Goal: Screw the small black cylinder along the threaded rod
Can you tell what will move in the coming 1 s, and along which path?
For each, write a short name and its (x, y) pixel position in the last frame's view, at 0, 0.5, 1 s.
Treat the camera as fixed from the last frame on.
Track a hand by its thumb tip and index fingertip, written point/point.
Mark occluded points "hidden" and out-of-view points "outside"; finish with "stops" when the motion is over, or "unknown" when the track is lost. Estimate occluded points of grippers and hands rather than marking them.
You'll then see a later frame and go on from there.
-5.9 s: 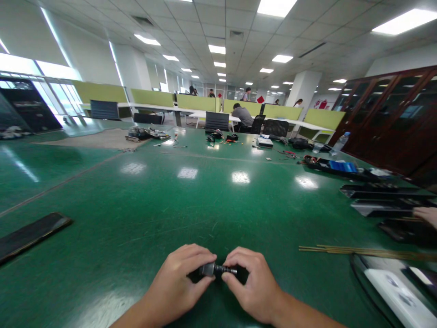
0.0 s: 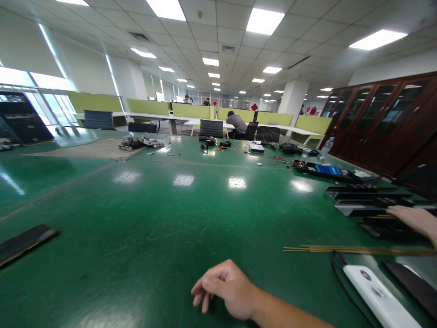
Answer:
right hand: (202, 279)/(192, 296) (201, 284)/(191, 297) (206, 271)/(206, 260)

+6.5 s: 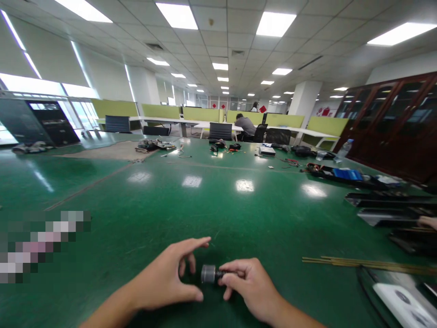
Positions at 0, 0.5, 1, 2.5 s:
left hand: (198, 284)/(205, 237) (210, 282)/(215, 266) (207, 281)/(215, 264) (203, 275)/(209, 258)

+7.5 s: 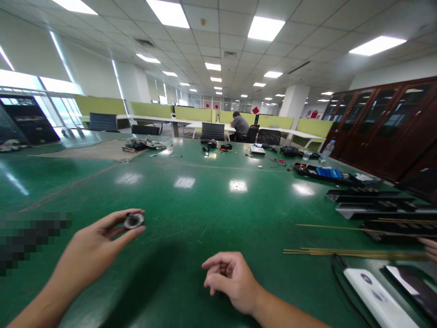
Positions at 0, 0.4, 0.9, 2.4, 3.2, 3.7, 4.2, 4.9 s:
black cylinder and threaded rod assembly: hidden (202, 247) (207, 255) (208, 257) (209, 257) (206, 255) (205, 254) (204, 252)
right hand: (207, 279)/(204, 267) (218, 266)/(220, 236) (214, 265)/(211, 251) (211, 261)/(211, 259) (213, 261)/(212, 260) (213, 259)/(213, 258) (214, 258)/(213, 258) (216, 255)/(215, 256)

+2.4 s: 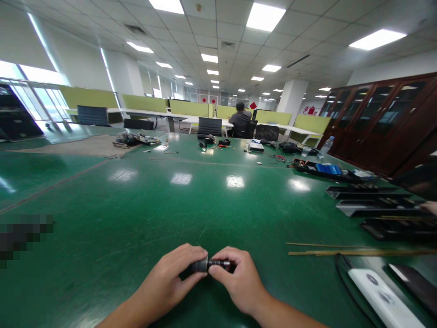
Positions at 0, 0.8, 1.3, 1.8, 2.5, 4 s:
black cylinder and threaded rod assembly: (208, 265) (209, 265) (206, 263) (204, 262) (203, 260) (199, 256)
left hand: (200, 272)/(207, 257) (200, 273)/(207, 257) (199, 270)/(205, 255) (197, 270)/(203, 255) (196, 267)/(202, 252) (192, 263)/(199, 249)
right hand: (211, 269)/(211, 266) (213, 269)/(212, 267) (214, 266)/(213, 265) (215, 266)/(214, 265) (216, 263)/(215, 263) (219, 258)/(218, 259)

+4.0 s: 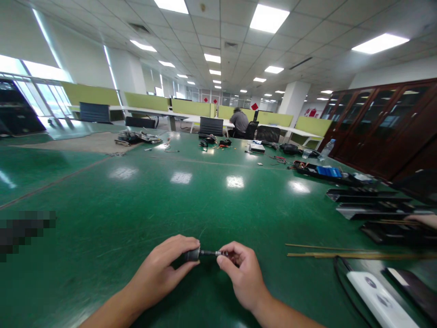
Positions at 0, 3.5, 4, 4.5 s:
right hand: (219, 257)/(219, 258) (209, 275)/(194, 292) (203, 291)/(193, 293) (210, 272)/(208, 262)

